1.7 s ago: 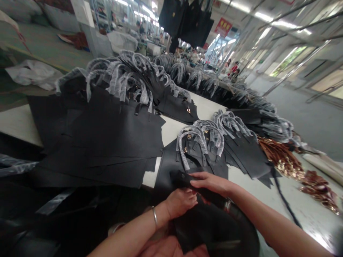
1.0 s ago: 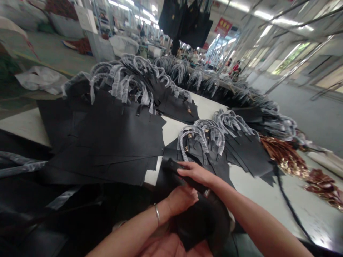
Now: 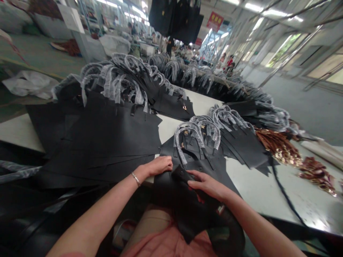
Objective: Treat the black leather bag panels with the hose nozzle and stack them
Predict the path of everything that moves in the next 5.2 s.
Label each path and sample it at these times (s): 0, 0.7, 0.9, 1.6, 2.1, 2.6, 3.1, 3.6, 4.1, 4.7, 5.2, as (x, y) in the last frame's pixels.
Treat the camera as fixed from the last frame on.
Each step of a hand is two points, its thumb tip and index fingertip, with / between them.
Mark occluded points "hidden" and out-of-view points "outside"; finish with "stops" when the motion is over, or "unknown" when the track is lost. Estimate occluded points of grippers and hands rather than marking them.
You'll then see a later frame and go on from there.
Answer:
black hose nozzle: (192, 186) (192, 185) (191, 184) (189, 182) (186, 178) (216, 168) (280, 217) (290, 254) (273, 222) (231, 178) (234, 167)
black leather bag panel with wrapped handle: (184, 196) (182, 196) (182, 196) (186, 200) (186, 197) (191, 191) (193, 187) (194, 188) (193, 186) (193, 188) (192, 189)
left hand: (173, 167)/(170, 170) (172, 170)/(169, 171) (173, 167)/(170, 169) (176, 186)/(175, 186) (174, 187)/(175, 186) (179, 168)/(178, 170) (201, 165)/(200, 159) (221, 187)/(226, 179) (219, 183)/(224, 175) (217, 199)/(225, 190) (218, 199)/(224, 189)
right hand: (188, 183)/(186, 172) (187, 182)/(185, 172) (187, 181)/(185, 171) (181, 175)/(179, 170) (178, 173)/(175, 170) (212, 161)/(210, 154) (274, 204)/(268, 197) (291, 239)/(281, 230) (272, 208)/(265, 208) (227, 168)/(224, 171) (231, 160)/(229, 162)

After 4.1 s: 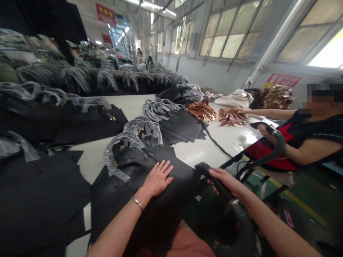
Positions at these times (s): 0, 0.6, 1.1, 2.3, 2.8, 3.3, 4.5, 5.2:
black hose nozzle: (213, 180) (173, 170) (172, 158) (213, 168) (232, 160) (210, 181) (167, 192) (168, 169)
black leather bag panel with wrapped handle: (150, 203) (149, 208) (148, 210) (165, 190) (202, 188) (154, 212) (150, 217) (149, 215)
left hand: (172, 179)/(173, 167) (174, 198)/(177, 181) (174, 197)/(176, 182) (162, 169)/(154, 167) (121, 128)/(136, 145) (124, 172)/(122, 173) (148, 172)/(143, 189) (142, 176)/(140, 176)
right hand: (209, 170)/(207, 172) (166, 164)/(167, 168) (167, 153)/(168, 155) (210, 169)/(209, 166) (228, 165)/(226, 161) (204, 180)/(201, 172) (160, 193)/(160, 190) (159, 169)/(162, 169)

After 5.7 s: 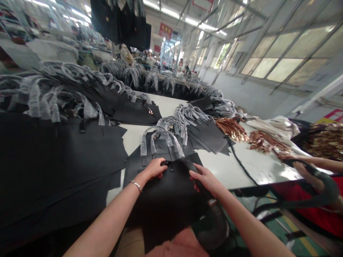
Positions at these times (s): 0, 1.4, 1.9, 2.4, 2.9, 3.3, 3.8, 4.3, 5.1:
black hose nozzle: (195, 176) (194, 168) (193, 174) (190, 177) (215, 164) (175, 195) (177, 169) (188, 174) (186, 172)
black leather bag panel with wrapped handle: (169, 196) (172, 190) (172, 195) (169, 200) (174, 202) (167, 207) (167, 199) (166, 188) (138, 174)
left hand: (167, 167)/(167, 165) (155, 168)/(162, 173) (164, 179)/(164, 170) (153, 170)/(152, 165) (158, 189)/(163, 182) (144, 186)/(144, 180) (148, 183)/(144, 179) (151, 167)/(151, 165) (116, 142)/(116, 135)
right hand: (191, 172)/(189, 168) (190, 168)/(191, 157) (189, 173)/(188, 163) (187, 176)/(187, 168) (210, 159)/(210, 159) (173, 196)/(166, 187) (173, 168)/(173, 158) (187, 181)/(188, 167) (186, 179)/(187, 168)

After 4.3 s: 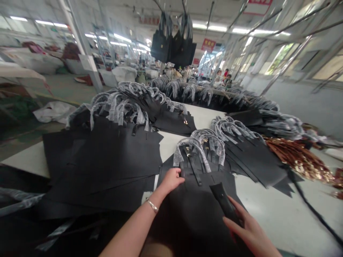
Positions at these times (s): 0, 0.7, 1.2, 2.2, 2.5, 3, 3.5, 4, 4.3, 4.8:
black hose nozzle: (226, 204) (223, 200) (215, 190) (172, 145) (164, 144) (156, 139) (155, 139) (159, 142) (162, 142) (163, 145)
black leather bag panel with wrapped handle: (196, 211) (168, 184) (163, 183) (152, 180) (150, 176) (144, 169) (144, 167) (146, 170) stops
left hand: (182, 181)/(182, 179) (155, 148)/(155, 141) unknown
right hand: (225, 214)/(225, 195) (224, 210)/(224, 196) (216, 197)/(216, 185) (167, 144)/(168, 142) (158, 142)/(160, 142) (153, 136)/(155, 138) (152, 134)/(154, 136) (154, 138)/(156, 140) (156, 138)/(159, 140) (158, 142)/(159, 141)

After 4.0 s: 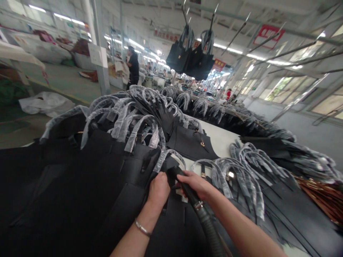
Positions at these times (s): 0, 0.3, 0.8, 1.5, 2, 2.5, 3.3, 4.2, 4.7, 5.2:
black hose nozzle: (183, 183) (190, 186) (196, 197) (191, 189) (196, 201) (239, 230) (258, 253) (222, 236) outside outside
black leather bag panel with wrapped handle: (156, 228) (159, 231) (162, 227) (161, 235) (161, 247) outside outside outside outside outside
black leather bag panel with wrapped handle: (225, 228) (225, 228) (225, 228) (225, 228) (225, 228) (225, 228) (225, 228) (225, 228) outside outside
left hand: (163, 179)/(167, 178) (163, 172)/(166, 164) (166, 160)/(168, 161) (170, 167)/(173, 163) (171, 174)/(174, 174) (187, 197)/(189, 195) outside (188, 224)/(189, 208) (190, 209)/(189, 205) (216, 226)/(217, 228)
right hand: (177, 176)/(178, 177) (181, 177)/(182, 178) (191, 193)/(186, 185) (186, 185)/(181, 173) (191, 194)/(187, 189) (237, 229)/(224, 211) (252, 246)/(237, 225) (212, 221)/(209, 220) (288, 255)/(274, 239) outside

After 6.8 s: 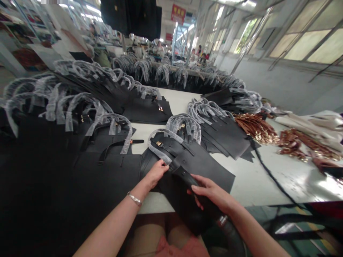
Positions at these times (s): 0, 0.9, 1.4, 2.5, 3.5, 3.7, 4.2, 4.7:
black hose nozzle: (192, 186) (195, 189) (171, 196) (202, 167) (214, 170) (212, 168) (209, 159) (196, 172)
black leather bag panel with wrapped handle: (190, 187) (190, 188) (187, 189) (186, 189) (183, 200) (182, 199) (179, 198) (178, 197)
left hand: (172, 166)/(171, 164) (160, 165)/(161, 169) (151, 167)/(156, 164) (176, 168)/(175, 161) (173, 181)/(180, 175) (172, 181)/(179, 176) (172, 181)/(179, 176) (163, 159)/(171, 153)
right hand: (190, 184)/(185, 174) (193, 189)/(190, 175) (169, 198)/(166, 185) (198, 164)/(196, 162) (209, 161)/(209, 163) (206, 159)/(207, 162) (206, 153)/(207, 154) (193, 171)/(192, 162)

